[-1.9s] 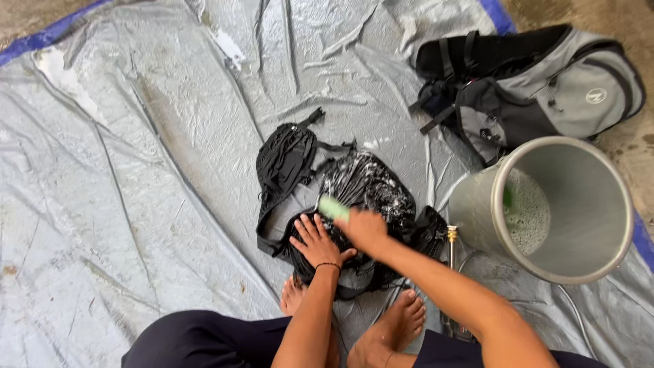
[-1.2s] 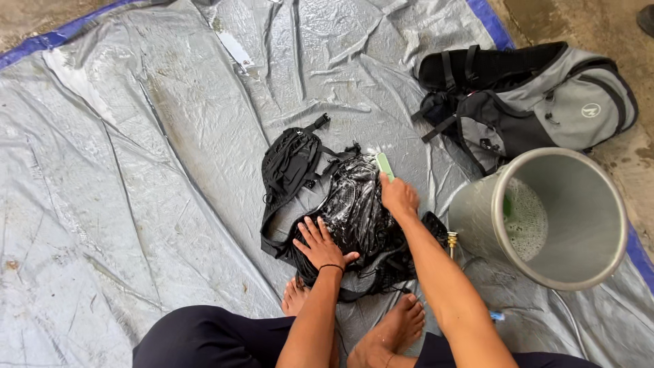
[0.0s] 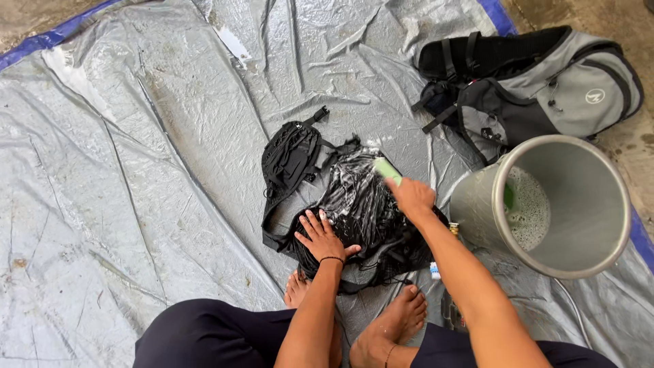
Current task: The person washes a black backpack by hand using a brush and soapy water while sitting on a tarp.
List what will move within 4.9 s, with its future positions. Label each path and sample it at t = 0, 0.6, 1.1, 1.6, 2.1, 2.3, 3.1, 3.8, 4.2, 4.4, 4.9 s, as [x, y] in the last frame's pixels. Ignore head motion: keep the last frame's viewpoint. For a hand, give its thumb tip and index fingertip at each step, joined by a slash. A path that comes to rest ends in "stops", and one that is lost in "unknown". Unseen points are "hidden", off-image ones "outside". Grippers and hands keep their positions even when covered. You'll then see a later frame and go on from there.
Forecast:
light green scrub brush: [388, 171] [403, 177] [552, 197] [505, 218] [498, 213] [497, 212] hidden hidden [506, 219] [503, 219] [505, 227]
black backpack: [353, 206] [353, 204] [357, 203] [358, 205] [351, 200] [355, 199] [351, 202] [372, 191] [368, 189] [363, 186] [372, 195]
left hand: [359, 249]/[319, 211] [360, 247]/[320, 209] [362, 247]/[320, 210] [352, 246]/[316, 206] [325, 201]/[302, 187] [355, 211]/[351, 192] [428, 191]/[430, 178] [363, 231]/[352, 200] [383, 221]/[384, 210] [402, 233]/[403, 220] [404, 259]/[399, 249]
right hand: [386, 181]/[404, 193] [404, 183]/[433, 189] [551, 203]/[588, 205] [510, 218]/[521, 231] [506, 213]/[516, 227] [510, 217]/[514, 223] [501, 223]/[516, 228] [507, 227]/[511, 228] [510, 217]/[525, 222] [504, 219]/[520, 223] [514, 237]/[518, 236]

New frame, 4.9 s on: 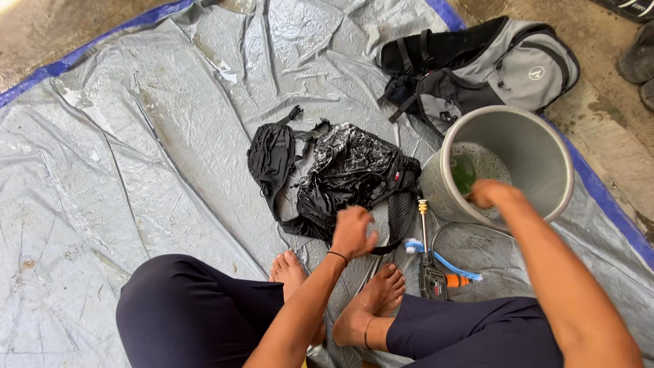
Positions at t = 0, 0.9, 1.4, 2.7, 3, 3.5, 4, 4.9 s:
light green scrub brush: [468, 195] [327, 227] [333, 186] [380, 191] [388, 187] [385, 185] [384, 183] hidden
left hand: [376, 232]/[371, 224] [340, 245]/[314, 225] [339, 245]/[314, 225] [343, 246]/[318, 225] stops
right hand: [475, 202]/[481, 203] [335, 232]/[346, 224] [336, 197]/[352, 188] [375, 207]/[393, 208] [385, 196]/[404, 196] [381, 191]/[399, 196] [382, 190]/[405, 192] [470, 195]/[480, 199]

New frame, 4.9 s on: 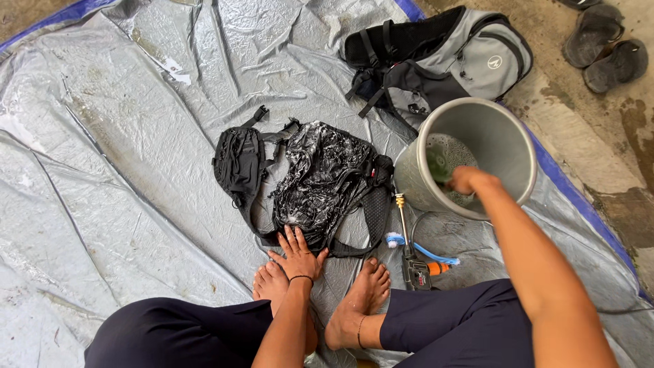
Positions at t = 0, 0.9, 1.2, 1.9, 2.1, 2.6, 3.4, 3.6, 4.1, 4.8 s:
light green scrub brush: hidden [330, 223] [358, 188] [321, 202] [333, 180] [330, 207] [342, 182] [312, 225] [299, 218] [337, 200]
right hand: [446, 186]/[455, 188] [337, 237]/[352, 226] [355, 201]/[374, 202] [329, 216]/[342, 201] [333, 198]/[349, 194] [334, 226]/[347, 220] [339, 201]/[357, 201] [318, 237]/[335, 226] [304, 231]/[321, 217] [333, 223]/[353, 224]

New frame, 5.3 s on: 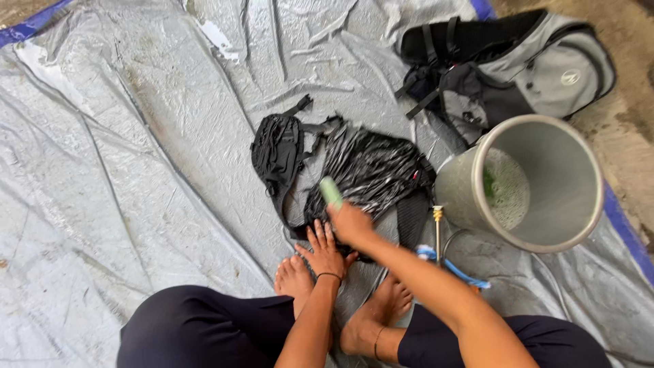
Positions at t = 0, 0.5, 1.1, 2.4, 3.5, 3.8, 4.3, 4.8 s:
light green scrub brush: [331, 193] [400, 164] [536, 151] [519, 184] [318, 209] [329, 189] [325, 201] [315, 238]
left hand: [356, 253]/[327, 225] [358, 253]/[326, 223] [360, 254]/[336, 217] [355, 242]/[333, 229] [326, 244]/[289, 225] [327, 243]/[283, 226] [329, 246]/[286, 226] [328, 245]/[288, 227]
right hand: [325, 211]/[340, 216] [400, 175]/[425, 178] [536, 157]/[562, 167] [525, 190]/[565, 204] [326, 216]/[336, 208] [332, 198]/[348, 198] [326, 215]/[344, 204] [323, 248]/[332, 235]

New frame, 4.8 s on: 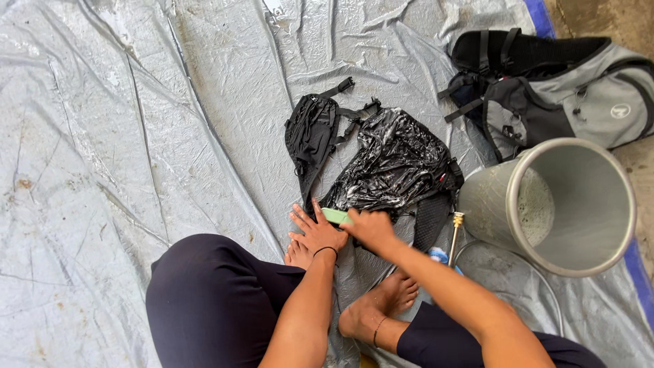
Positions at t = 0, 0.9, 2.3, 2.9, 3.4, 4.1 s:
light green scrub brush: [336, 217] [349, 198] [346, 220] [353, 210] [403, 179] [417, 195]
black backpack: [380, 166] [382, 169] [387, 174] stops
left hand: [347, 226]/[312, 200] [344, 223]/[312, 199] [353, 234]/[315, 202] [354, 235]/[310, 206] [356, 239]/[314, 206] [348, 240]/[358, 213]
right hand: [342, 228]/[353, 217] [354, 209]/[371, 203] [343, 233]/[363, 237] [349, 221]/[367, 227] [398, 187]/[409, 204] [415, 201]/[425, 218]

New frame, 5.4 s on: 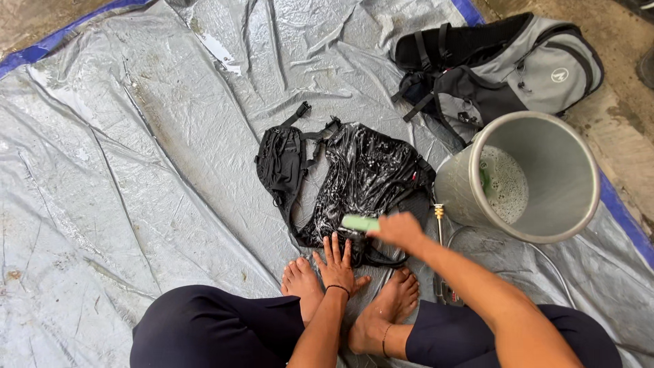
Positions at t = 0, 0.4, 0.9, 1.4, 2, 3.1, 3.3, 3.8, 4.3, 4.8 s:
light green scrub brush: [361, 223] [371, 197] [376, 196] [396, 162] [359, 157] [367, 210] [366, 217] [349, 223] [334, 255] [339, 241]
black backpack: [355, 184] [354, 186] [356, 187] [356, 188] [353, 185] [356, 186] [351, 189] [348, 196] [339, 194] [342, 194]
left hand: [370, 277]/[348, 239] [368, 280]/[348, 240] [365, 267]/[349, 232] [376, 273]/[355, 235] [378, 271]/[350, 233] [358, 259]/[349, 242] [347, 252]/[344, 249] [339, 260]/[313, 243] [315, 246]/[309, 238] [318, 240]/[314, 236]
right hand: [367, 234]/[386, 228] [368, 209]/[377, 225] [372, 206]/[383, 217] [394, 173]/[406, 182] [357, 173]/[370, 174] [363, 221]/[374, 232] [366, 227]/[377, 238] [352, 237]/[368, 225] [337, 256]/[354, 249] [341, 247]/[360, 233]

